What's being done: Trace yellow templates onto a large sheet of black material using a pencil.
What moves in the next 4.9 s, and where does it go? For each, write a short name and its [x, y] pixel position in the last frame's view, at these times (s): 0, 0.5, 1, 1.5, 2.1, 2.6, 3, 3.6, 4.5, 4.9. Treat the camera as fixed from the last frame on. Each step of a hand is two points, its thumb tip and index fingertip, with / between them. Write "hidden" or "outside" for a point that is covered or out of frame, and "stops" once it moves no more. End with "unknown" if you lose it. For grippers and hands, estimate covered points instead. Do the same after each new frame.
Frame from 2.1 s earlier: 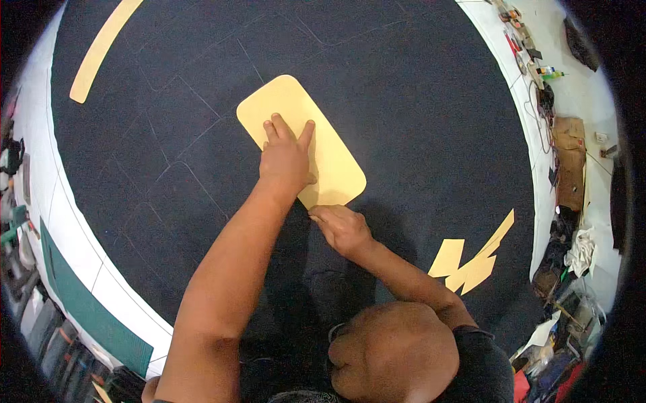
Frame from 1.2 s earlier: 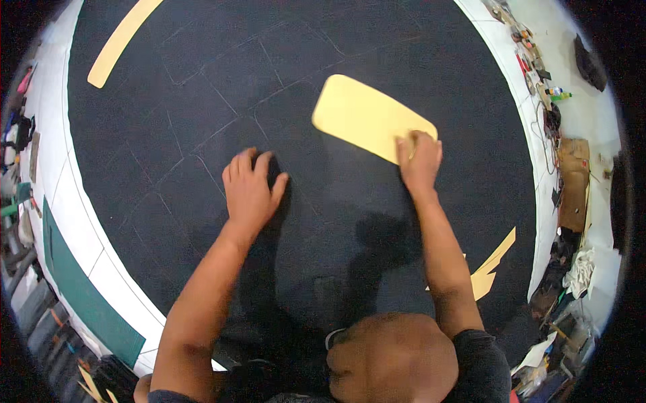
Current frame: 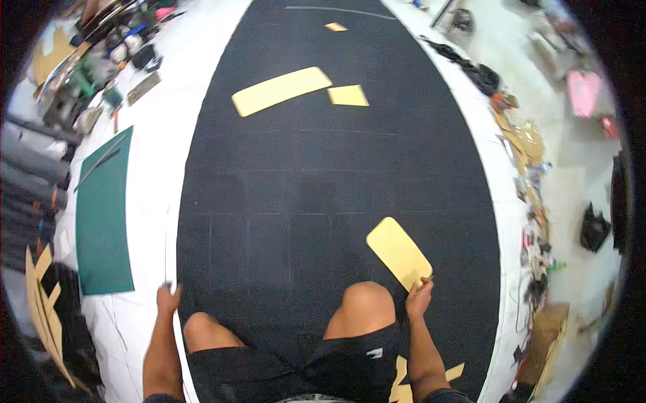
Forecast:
yellow rounded rectangular template: [400, 255] [412, 253] [402, 256] [418, 238] [417, 248] [414, 259] [390, 255] stops
yellow pencil: [422, 285] [426, 270] [429, 255] [431, 240] [433, 247] [428, 269] [406, 257] [412, 261] stops
left hand: [182, 287]/[170, 283] [237, 325]/[207, 308] [211, 321]/[188, 306] [256, 311]/[244, 294] [371, 277]/[363, 261] [374, 272]/[368, 258] [371, 267]/[371, 240] unknown
right hand: [415, 283]/[424, 279] [451, 306]/[456, 303] [412, 285]/[415, 280] [420, 252]/[426, 239] [423, 258]/[426, 250] [405, 280]/[418, 276] [398, 277]/[405, 269] [400, 277]/[407, 276] stops

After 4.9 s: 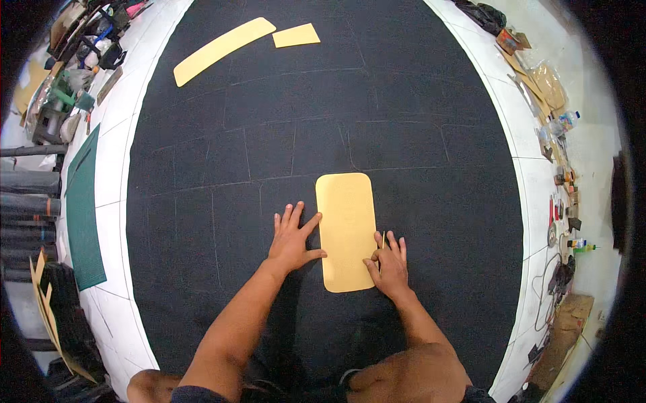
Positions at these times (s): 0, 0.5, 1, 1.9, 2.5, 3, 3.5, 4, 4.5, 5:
yellow pencil: [384, 242] [384, 239] [383, 240] [384, 239] [384, 239] [383, 239] [380, 237] [397, 239] [332, 249] [326, 217]

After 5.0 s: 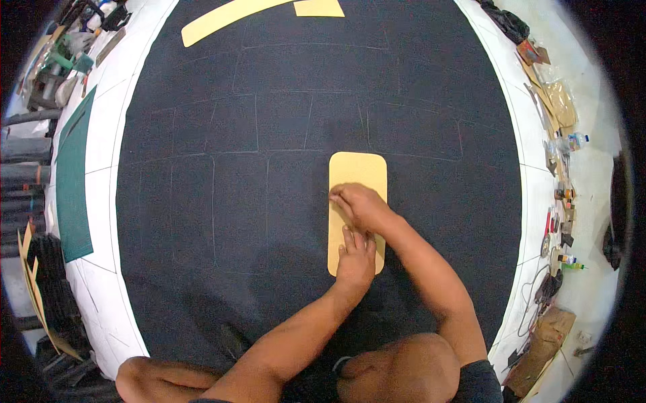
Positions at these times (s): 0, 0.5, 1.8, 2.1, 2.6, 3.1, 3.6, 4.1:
yellow pencil: [339, 198] [347, 154] [385, 218] [382, 260] [375, 279] [354, 278] [335, 276] hidden
left hand: [368, 257]/[367, 234] [369, 260]/[368, 231] [363, 258]/[364, 228] [362, 259]/[362, 226] [366, 260]/[366, 231] [365, 254]/[365, 230] [361, 239]/[365, 228] [360, 234]/[362, 227]
right hand: [333, 200]/[332, 197] [345, 150]/[344, 150] [383, 217]/[386, 214] [380, 259]/[383, 256] [375, 277]/[378, 274] [350, 280]/[354, 277] [334, 276]/[335, 271] [334, 263]/[336, 258]

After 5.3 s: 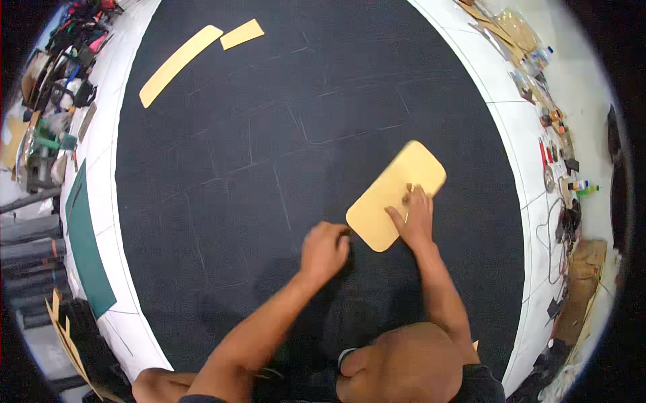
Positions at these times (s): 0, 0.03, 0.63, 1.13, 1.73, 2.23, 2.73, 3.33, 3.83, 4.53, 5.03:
yellow rounded rectangular template: [396, 195] [396, 192] [373, 191] [367, 195] stops
yellow pencil: [411, 193] [409, 188] [411, 202] [401, 222] stops
left hand: [348, 241]/[346, 230] [339, 235]/[335, 222] [351, 213]/[340, 174] [347, 214]/[336, 173] stops
right hand: [390, 212]/[406, 201] [390, 208]/[405, 196] [394, 219]/[403, 211] [385, 231]/[395, 224] stops

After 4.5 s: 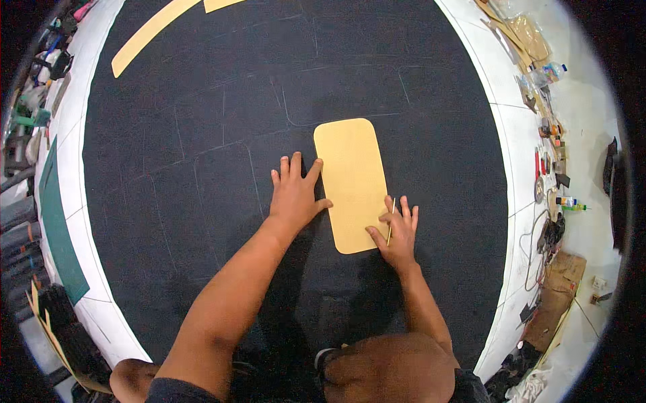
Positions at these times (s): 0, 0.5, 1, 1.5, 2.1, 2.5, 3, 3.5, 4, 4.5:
yellow pencil: [391, 220] [390, 220] [392, 220] [409, 171] [333, 158] [330, 135] [360, 126] [373, 131] [379, 187] [384, 259]
left hand: [327, 205]/[319, 161] [327, 205]/[319, 160] [343, 195]/[348, 168] [360, 196]/[360, 170] [359, 202]/[360, 177] [359, 203]/[359, 176] [357, 209]/[359, 172] [353, 205]/[363, 171] [349, 217]/[360, 170] [349, 221]/[361, 165]
right hand: [370, 229]/[382, 220] [369, 229]/[381, 220] [370, 230]/[382, 220] [402, 168]/[395, 160] [328, 159]/[328, 153] [326, 135]/[326, 133] [353, 124]/[356, 123] [369, 128]/[373, 127] [376, 188]/[381, 183] [381, 256]/[386, 248]

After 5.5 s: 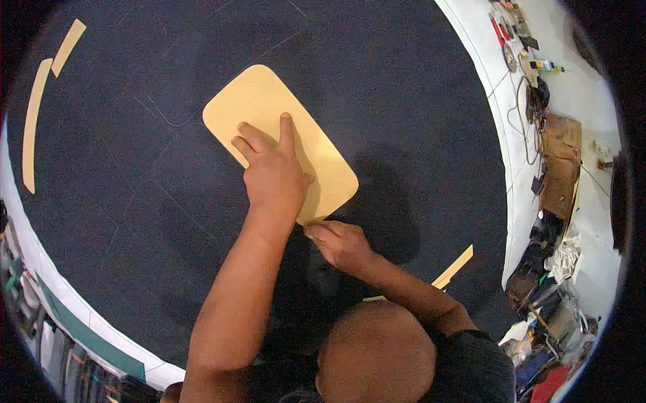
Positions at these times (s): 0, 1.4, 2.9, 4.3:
yellow rounded rectangular template: [281, 145] [345, 125] [344, 146] [344, 146]
yellow pencil: [315, 228] [375, 201] hidden [378, 385]
left hand: [303, 179]/[283, 115] [373, 181]/[341, 183] [142, 305]/[136, 317] [223, 291]/[209, 276]
right hand: [312, 239]/[309, 230] [354, 206]/[364, 199] unknown

